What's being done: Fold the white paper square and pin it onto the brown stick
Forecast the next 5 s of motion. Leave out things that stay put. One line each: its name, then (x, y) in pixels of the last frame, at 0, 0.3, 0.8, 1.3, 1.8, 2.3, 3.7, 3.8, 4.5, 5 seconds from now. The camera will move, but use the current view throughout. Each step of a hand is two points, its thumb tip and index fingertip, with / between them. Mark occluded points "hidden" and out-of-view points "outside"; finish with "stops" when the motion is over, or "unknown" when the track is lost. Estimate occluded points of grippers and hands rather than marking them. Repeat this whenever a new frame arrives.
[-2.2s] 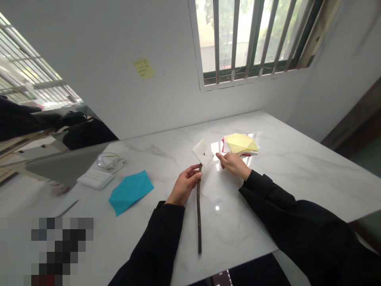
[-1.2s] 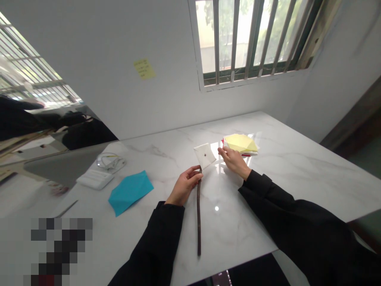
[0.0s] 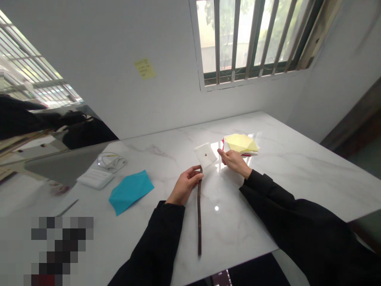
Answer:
white folded paper: (205, 155) (204, 154) (204, 153) (187, 150) (184, 163) (191, 167) (203, 161) (204, 161) (203, 167) (202, 168)
brown stick: (199, 211) (199, 210) (200, 210) (208, 196) (215, 207) (225, 217) (220, 218) (222, 216) (227, 214) (227, 214)
small metal pin: (206, 155) (206, 155) (205, 154) (188, 149) (185, 162) (191, 167) (204, 160) (205, 160) (203, 167) (202, 169)
left hand: (205, 175)/(204, 167) (206, 175)/(204, 167) (205, 175)/(203, 167) (196, 169)/(193, 162) (183, 163)/(184, 163) (191, 166)/(193, 165) (196, 167)/(194, 165) (193, 164)/(192, 163) (202, 170)/(200, 164) (202, 170)/(200, 164)
right hand: (218, 149)/(223, 166) (218, 149)/(221, 163) (217, 149)/(223, 166) (202, 177)/(203, 187) (207, 205)/(211, 208) (201, 171)/(200, 178) (210, 162)/(210, 160) (210, 161)/(211, 159) (207, 165)/(207, 164) (206, 166)/(206, 164)

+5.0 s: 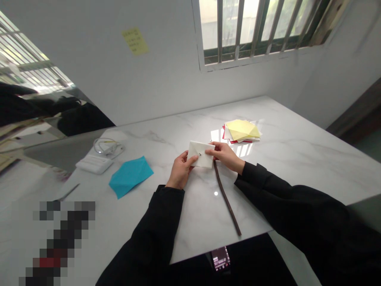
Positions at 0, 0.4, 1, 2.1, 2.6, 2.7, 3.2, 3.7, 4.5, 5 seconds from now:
white folded paper: (201, 154) (200, 156) (200, 156) (199, 157) (187, 152) (184, 150) (183, 151) (195, 152) (203, 153) (202, 150)
small metal pin: (200, 155) (199, 156) (200, 156) (204, 150) (204, 159) (204, 163) (203, 146) hidden hidden hidden
left hand: (200, 156)/(198, 150) (200, 156)/(198, 151) (201, 156)/(199, 150) (199, 156)/(198, 152) (187, 151)/(183, 149) (184, 151)/(180, 149) (182, 151)/(178, 149) (190, 150)/(189, 149) (201, 157)/(197, 149) (196, 156)/(192, 150)
right hand: (205, 151)/(205, 150) (204, 150)/(205, 141) (201, 157)/(201, 154) (205, 151)/(206, 151) (206, 160)/(207, 160) (206, 163)/(206, 164) (205, 147)/(204, 150) (204, 154)/(202, 138) (209, 144)/(208, 146) (208, 141)/(209, 141)

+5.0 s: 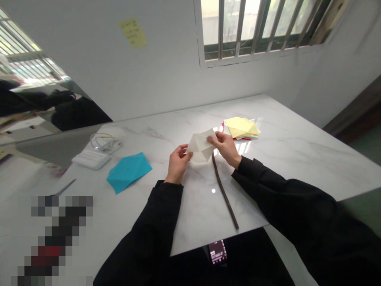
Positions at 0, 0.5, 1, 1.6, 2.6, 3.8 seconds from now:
left hand: (194, 153)/(191, 146) (184, 144)/(184, 146) (184, 149)/(176, 152) unknown
right hand: (207, 138)/(208, 138) (205, 149)/(203, 141) (208, 146)/(210, 147) (208, 145)/(206, 134) (208, 142)/(207, 132) (203, 147)/(200, 136)

